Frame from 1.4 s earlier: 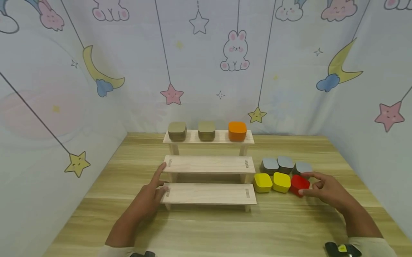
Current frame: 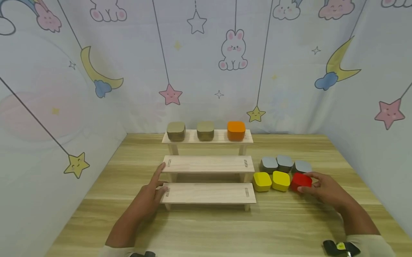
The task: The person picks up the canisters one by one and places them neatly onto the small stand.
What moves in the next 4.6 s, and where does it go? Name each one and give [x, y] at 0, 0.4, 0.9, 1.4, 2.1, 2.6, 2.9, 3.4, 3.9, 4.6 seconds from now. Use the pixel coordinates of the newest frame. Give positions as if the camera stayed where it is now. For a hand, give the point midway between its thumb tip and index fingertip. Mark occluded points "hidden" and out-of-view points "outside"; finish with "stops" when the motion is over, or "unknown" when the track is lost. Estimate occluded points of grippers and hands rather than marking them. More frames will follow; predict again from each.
red square canister: [301, 182] [303, 177] [294, 172] [284, 169] [248, 162] [219, 158] [203, 159] [186, 157] [179, 157] [174, 158]
right hand: [296, 180] [296, 176] [289, 170] [280, 168] [243, 162] [214, 158] [198, 160] [181, 159] [174, 161] [169, 161]

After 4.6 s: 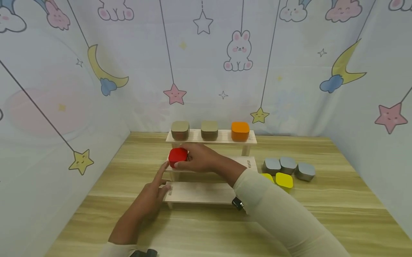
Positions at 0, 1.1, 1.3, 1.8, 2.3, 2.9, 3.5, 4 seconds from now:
right hand: [173, 160] [174, 157] [179, 157] [197, 168] [219, 182] [255, 177] [278, 172] [281, 176]

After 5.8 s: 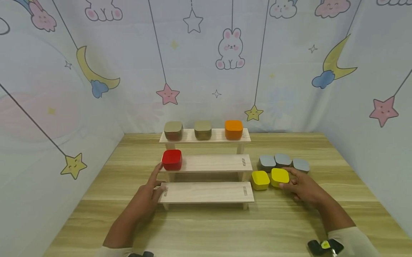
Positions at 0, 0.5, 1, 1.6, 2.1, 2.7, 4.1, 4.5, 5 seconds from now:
yellow square canister: [279, 178] [282, 172] [280, 165] [268, 159] [241, 154] [219, 155] [202, 158] stops
right hand: [275, 175] [276, 169] [274, 164] [264, 156] [237, 154] [215, 154] [199, 157] stops

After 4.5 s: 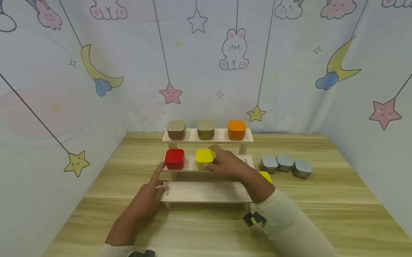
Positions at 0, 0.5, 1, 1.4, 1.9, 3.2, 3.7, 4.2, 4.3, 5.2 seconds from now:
yellow square canister: [266, 176] [266, 176] [266, 176] [266, 176] [266, 176] [266, 176] [266, 176] [266, 176] [266, 176] [269, 184]
right hand: [202, 157] [204, 158] [210, 161] [222, 164] [240, 164] [260, 171] [260, 174] [260, 176] stops

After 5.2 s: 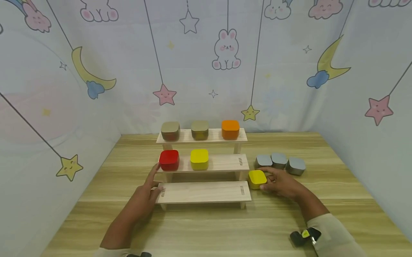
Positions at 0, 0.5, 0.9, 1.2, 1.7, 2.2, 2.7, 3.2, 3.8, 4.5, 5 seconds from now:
yellow square canister: [257, 179] [258, 179] [260, 175] [263, 168] [263, 161] [261, 156] [249, 154] [238, 157] [234, 157] stops
right hand: [254, 177] [254, 177] [256, 173] [258, 167] [259, 161] [256, 156] [246, 156] [234, 156] [231, 155] stops

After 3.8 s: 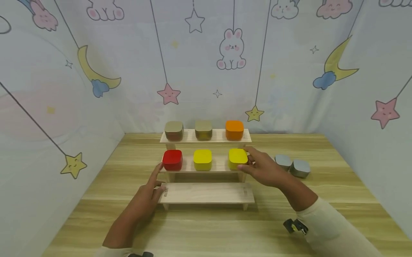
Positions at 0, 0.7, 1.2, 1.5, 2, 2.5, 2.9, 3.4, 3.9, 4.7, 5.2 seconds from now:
right hand: [234, 157] [233, 158] [234, 157] [238, 158] [255, 159] [273, 158] [288, 153] [299, 157] [302, 159] [295, 166] [295, 165]

